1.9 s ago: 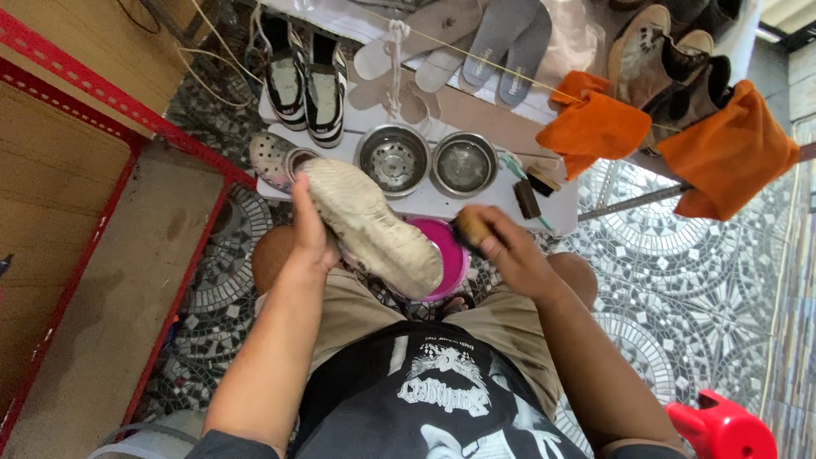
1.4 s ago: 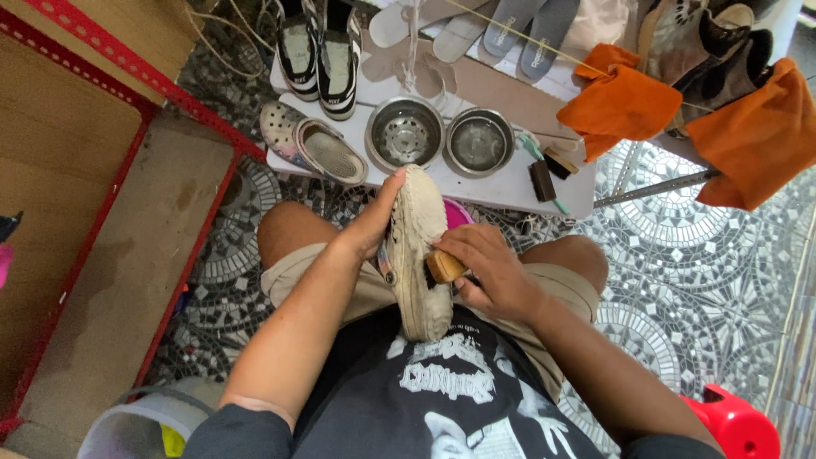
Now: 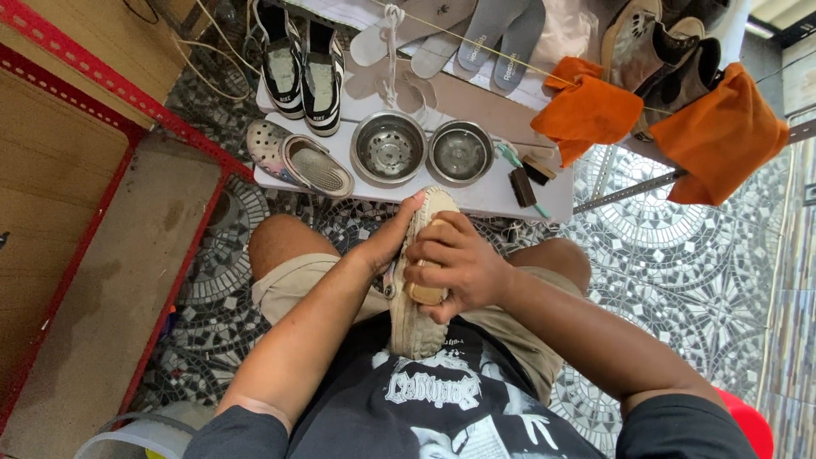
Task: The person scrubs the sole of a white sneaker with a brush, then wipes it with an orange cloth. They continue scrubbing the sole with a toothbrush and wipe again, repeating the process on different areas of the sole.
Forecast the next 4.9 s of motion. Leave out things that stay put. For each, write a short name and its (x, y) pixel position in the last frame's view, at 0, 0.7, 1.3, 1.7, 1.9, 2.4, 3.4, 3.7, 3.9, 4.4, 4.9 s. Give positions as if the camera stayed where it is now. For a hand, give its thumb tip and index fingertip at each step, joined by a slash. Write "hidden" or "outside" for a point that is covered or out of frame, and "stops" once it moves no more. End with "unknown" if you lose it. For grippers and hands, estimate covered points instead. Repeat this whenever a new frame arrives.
wooden scrub brush: (430, 270) (443, 250) (429, 273) (438, 243) (432, 240) (430, 254) (430, 258) (434, 247) (432, 264) (442, 244) (432, 253)
left hand: (425, 187)/(437, 210) (431, 181)/(445, 204) (425, 187)/(440, 204) (421, 181)/(435, 200) (413, 177)/(431, 195) (412, 180)/(424, 196) (418, 185)/(427, 195) (423, 181)/(429, 196) (419, 176)/(423, 190) (418, 174)/(438, 194) (427, 180)/(438, 190)
right hand: (418, 313)/(406, 277) (433, 286)/(426, 245) (416, 319)/(410, 284) (426, 276)/(426, 241) (418, 267)/(416, 232) (428, 293)/(424, 251) (418, 305)/(407, 271) (426, 282)/(417, 247) (436, 307)/(422, 282) (437, 293)/(424, 250) (416, 309)/(405, 271)

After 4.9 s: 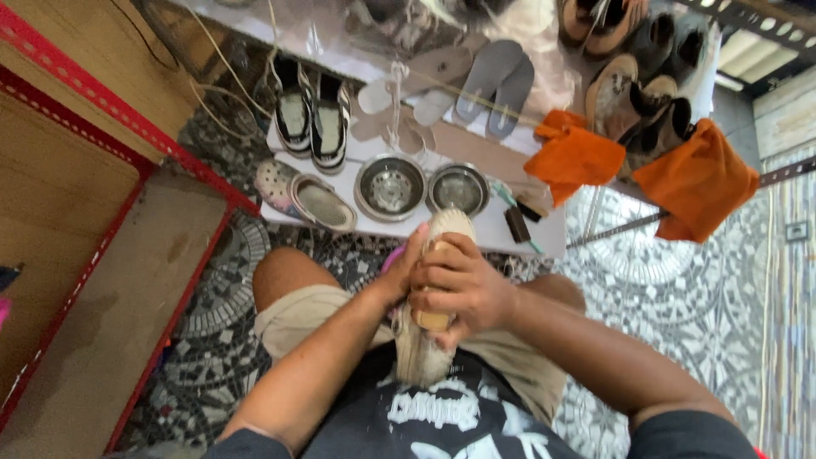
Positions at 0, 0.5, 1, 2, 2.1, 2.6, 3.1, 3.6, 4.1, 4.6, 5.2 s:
wooden scrub brush: (437, 291) (441, 283) (444, 262) (432, 261) (423, 316) (427, 310) (428, 313) (425, 280) (431, 267) (431, 270) (456, 267)
left hand: (432, 221)/(441, 230) (438, 212)/(448, 225) (425, 211)/(443, 233) (422, 226)/(446, 241) (415, 226)/(442, 241) (421, 220)/(448, 236) (416, 216)/(446, 231) (421, 203)/(443, 219) (421, 250)/(451, 251) (379, 266)/(407, 265) (387, 323)/(409, 268)
right hand: (423, 345)/(411, 308) (430, 302)/(415, 265) (437, 296)/(431, 262) (420, 287)/(418, 255) (417, 372)/(406, 345) (426, 361)/(403, 337) (430, 365)/(411, 338) (408, 307)/(401, 273) (421, 293)/(418, 262) (415, 287)/(413, 260) (452, 271)/(446, 252)

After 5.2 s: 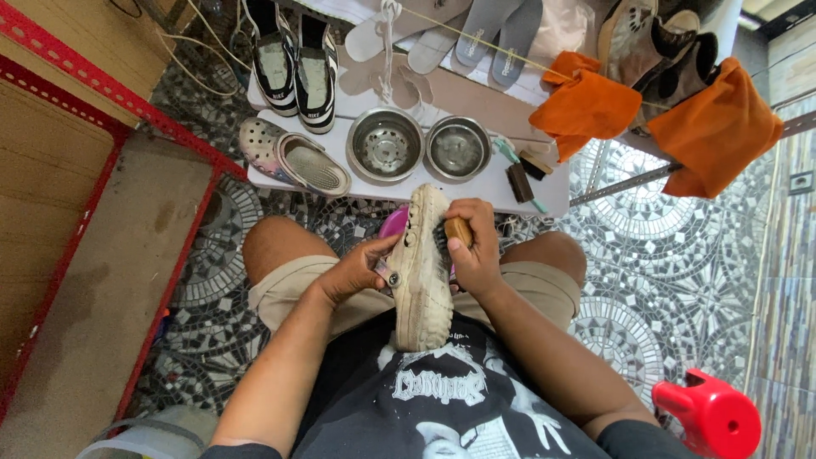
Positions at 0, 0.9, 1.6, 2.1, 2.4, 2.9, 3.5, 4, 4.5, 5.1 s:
off-white clog shoe: (420, 268) (398, 270) (403, 253) (392, 238) (393, 239) (393, 231) (405, 221) (389, 223) (426, 211) (421, 208)
wooden scrub brush: (456, 232) (442, 245) (441, 244) (421, 256) (431, 239) (418, 243) (405, 263) (437, 200) (466, 191) (458, 192)
left hand: (386, 291)/(406, 233) (413, 226)/(412, 208) (412, 214)/(410, 205) (423, 213)/(410, 202) (438, 205)/(417, 186) (432, 220)/(413, 197) (435, 213)/(414, 186) (417, 194)/(398, 180) (429, 212)/(403, 177) (425, 210)/(427, 174)
right hand: (452, 237)/(445, 216) (427, 275)/(422, 239) (436, 266)/(431, 245) (403, 288)/(408, 248) (420, 273)/(418, 240) (393, 264)/(402, 223) (379, 295)/(385, 241) (420, 208)/(424, 183) (467, 188)/(460, 172) (469, 187)/(450, 172)

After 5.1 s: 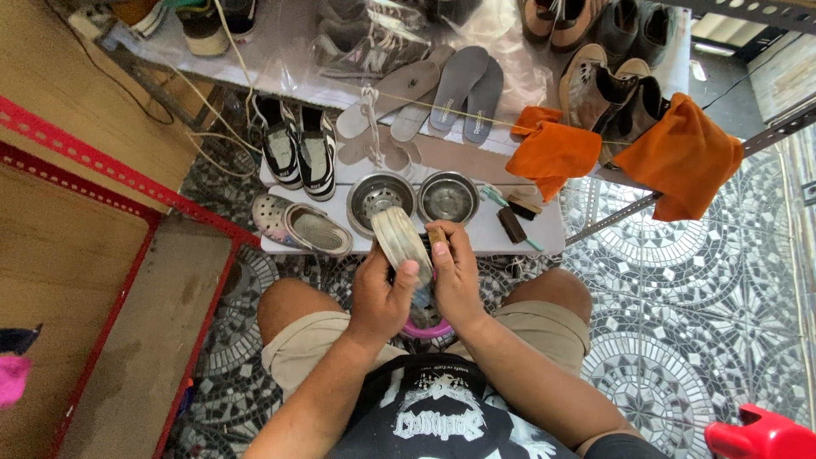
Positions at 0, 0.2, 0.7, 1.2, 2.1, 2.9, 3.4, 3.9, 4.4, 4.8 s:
off-white clog shoe: (404, 260) (416, 285) (409, 295) (413, 317) (414, 318) (388, 317) (382, 309) (390, 302) (414, 313) (407, 321)
wooden scrub brush: (436, 242) (441, 256) (417, 225) (421, 277) (427, 284) (445, 278) (454, 207) (474, 263) (415, 296) (420, 305)
left hand: (404, 262)/(408, 230) (396, 254)/(412, 257) (375, 210)/(407, 225) (399, 229)/(421, 239) (404, 225)/(420, 231) (358, 236)/(378, 244) (351, 232)/(363, 234) (362, 224)/(381, 228) (396, 222)/(416, 234) (397, 232)/(415, 242)
right hand: (444, 237)/(428, 225) (446, 264)/(431, 237) (406, 253)/(407, 216) (407, 301)/(402, 268) (411, 312)/(406, 280) (430, 261)/(443, 278) (453, 213)/(464, 199) (454, 237)/(464, 252) (422, 318)/(403, 273) (419, 316)/(401, 292)

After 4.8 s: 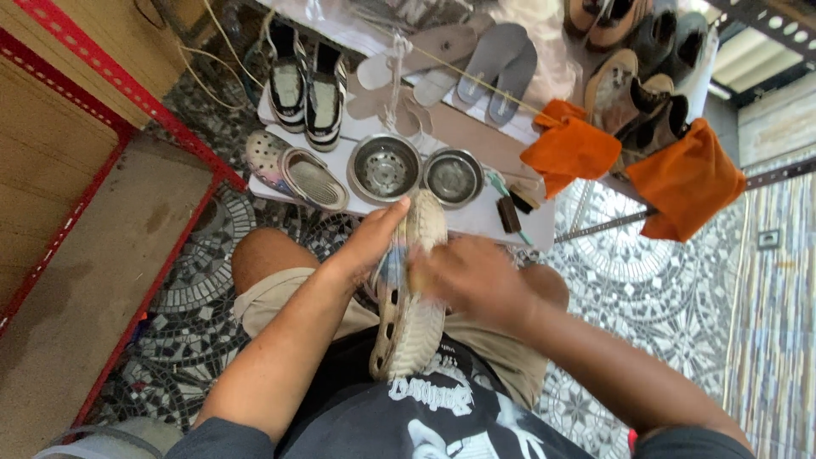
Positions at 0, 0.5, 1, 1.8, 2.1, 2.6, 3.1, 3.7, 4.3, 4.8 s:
wooden scrub brush: (427, 273) (425, 276) (430, 265) (434, 263) (426, 284) (432, 278) (433, 264) (438, 258) (438, 277) (445, 254)
left hand: (418, 196)/(428, 210) (419, 199)/(426, 209) (415, 200)/(420, 206) (424, 197)/(427, 207) (419, 202)/(427, 207) (425, 204)/(433, 212) (422, 201)/(430, 209) (415, 191)/(413, 200) (414, 204)/(433, 217) (429, 204)/(443, 210)
right hand: (423, 284)/(412, 257) (419, 304)/(403, 261) (427, 285)/(421, 252) (428, 280)/(420, 248) (417, 307)/(404, 265) (423, 299)/(409, 260) (436, 283)/(425, 251) (427, 275)/(423, 233) (427, 295)/(427, 260) (427, 276)/(437, 235)

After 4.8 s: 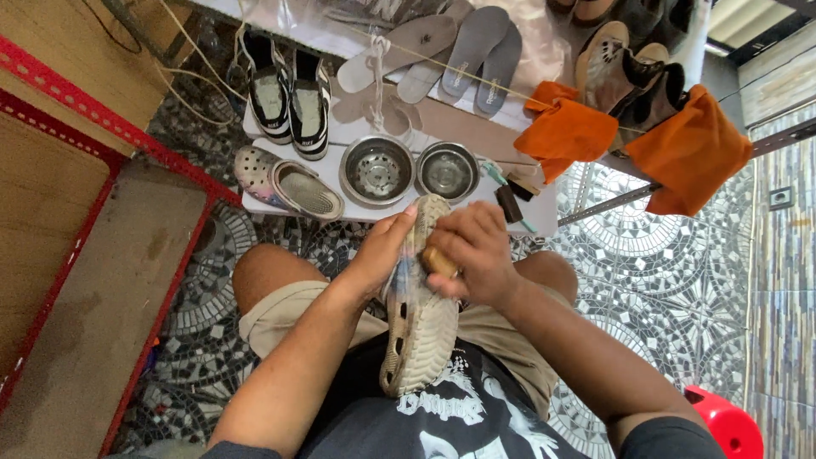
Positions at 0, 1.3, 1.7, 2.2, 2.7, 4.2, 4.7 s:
wooden scrub brush: (440, 260) (436, 263) (430, 283) (431, 285) (431, 274) (429, 272) (422, 288)
left hand: (420, 209)/(436, 211) (409, 206)/(421, 208) (415, 205)/(424, 209) (410, 207)/(421, 212) (411, 202)/(416, 209) (412, 205)/(414, 203) (410, 207)/(417, 210)
right hand: (423, 285)/(430, 241) (421, 286)/(422, 248) (424, 309)/(414, 281) (412, 316)/(412, 282) (428, 294)/(406, 261) (413, 300)/(404, 262) (402, 318)/(394, 278)

